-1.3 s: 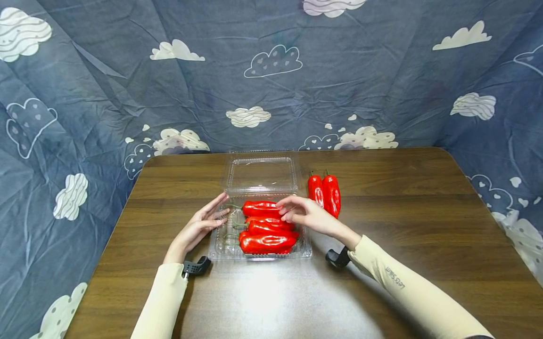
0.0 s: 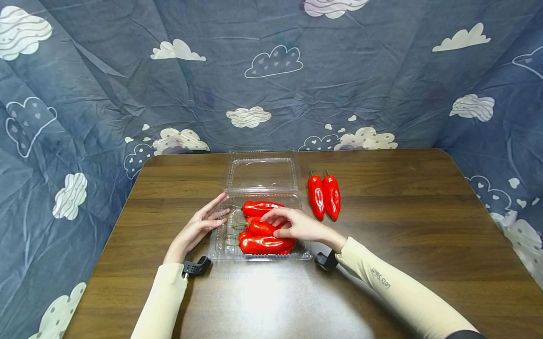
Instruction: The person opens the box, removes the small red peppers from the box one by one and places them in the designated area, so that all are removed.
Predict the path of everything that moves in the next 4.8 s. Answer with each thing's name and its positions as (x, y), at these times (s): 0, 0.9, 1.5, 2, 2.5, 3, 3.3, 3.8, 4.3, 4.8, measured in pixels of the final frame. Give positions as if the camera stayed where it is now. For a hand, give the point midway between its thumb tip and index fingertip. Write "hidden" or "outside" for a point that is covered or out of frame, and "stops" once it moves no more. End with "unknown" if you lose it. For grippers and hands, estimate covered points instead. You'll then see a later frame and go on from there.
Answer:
red pepper: (268, 229) (274, 236) (274, 239) (276, 239) (277, 233) (285, 220) (287, 217) (293, 212) (303, 208) (312, 205)
right hand: (276, 227) (277, 231) (277, 233) (277, 233) (279, 223) (287, 210) (290, 206) (296, 202) (306, 197) (317, 194)

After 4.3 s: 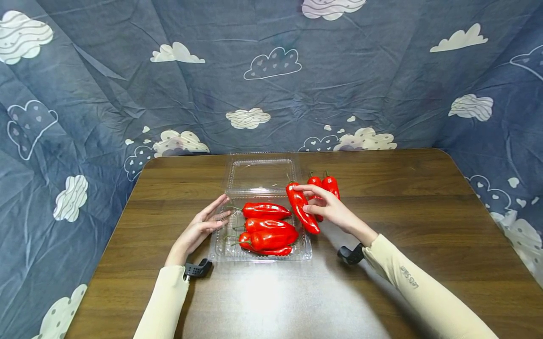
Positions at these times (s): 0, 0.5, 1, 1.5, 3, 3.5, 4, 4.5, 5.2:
red pepper: (302, 209) (312, 206) (323, 201) (333, 197) (352, 199) (351, 199) (349, 200) stops
right hand: (306, 198) (316, 195) (327, 190) (337, 186) (356, 188) (356, 189) (352, 189) (356, 187) (360, 184)

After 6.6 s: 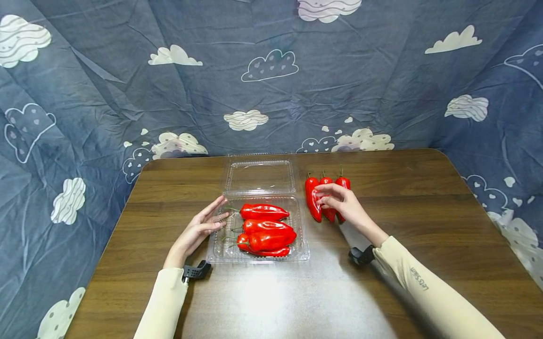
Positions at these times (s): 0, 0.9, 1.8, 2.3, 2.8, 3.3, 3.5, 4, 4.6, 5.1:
plump red pepper: (271, 240) (271, 240) (271, 240) (271, 241) (269, 241) (272, 233) (272, 230) (274, 223) (282, 215) (289, 210)
right hand: (326, 194) (298, 211) (279, 230) (276, 238) (274, 237) (273, 226) (274, 224) (277, 218) (284, 210) (293, 205)

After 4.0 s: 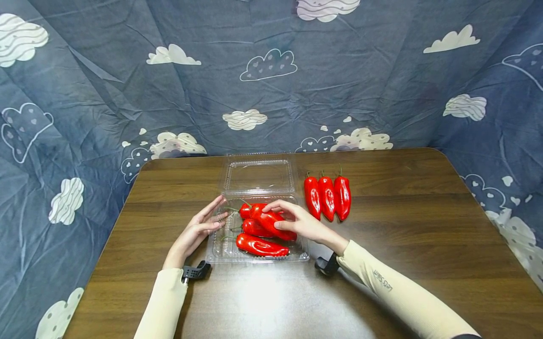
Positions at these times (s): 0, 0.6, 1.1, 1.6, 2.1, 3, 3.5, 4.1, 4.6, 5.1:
plump red pepper: (273, 222) (281, 214) (289, 210) (297, 208) (309, 204) (330, 198) (339, 198) (351, 195) (357, 193) (362, 195)
right hand: (276, 217) (283, 209) (292, 205) (301, 200) (313, 195) (335, 189) (343, 187) (356, 184) (362, 182) (366, 184)

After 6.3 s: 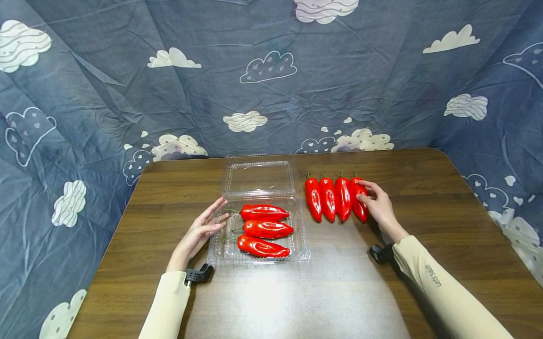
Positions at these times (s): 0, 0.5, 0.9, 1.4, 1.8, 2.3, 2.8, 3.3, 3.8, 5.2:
right hand: (366, 188) (371, 184) (370, 182) (361, 184) (354, 187) (345, 188) (330, 193) (314, 201) (300, 205) (269, 237)

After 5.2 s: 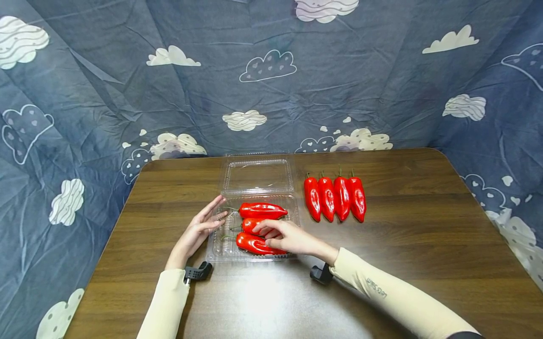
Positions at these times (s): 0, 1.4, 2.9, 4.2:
red pepper: (260, 245) (258, 243) (273, 225) (292, 213)
right hand: (269, 236) (263, 240) (279, 218) (301, 205)

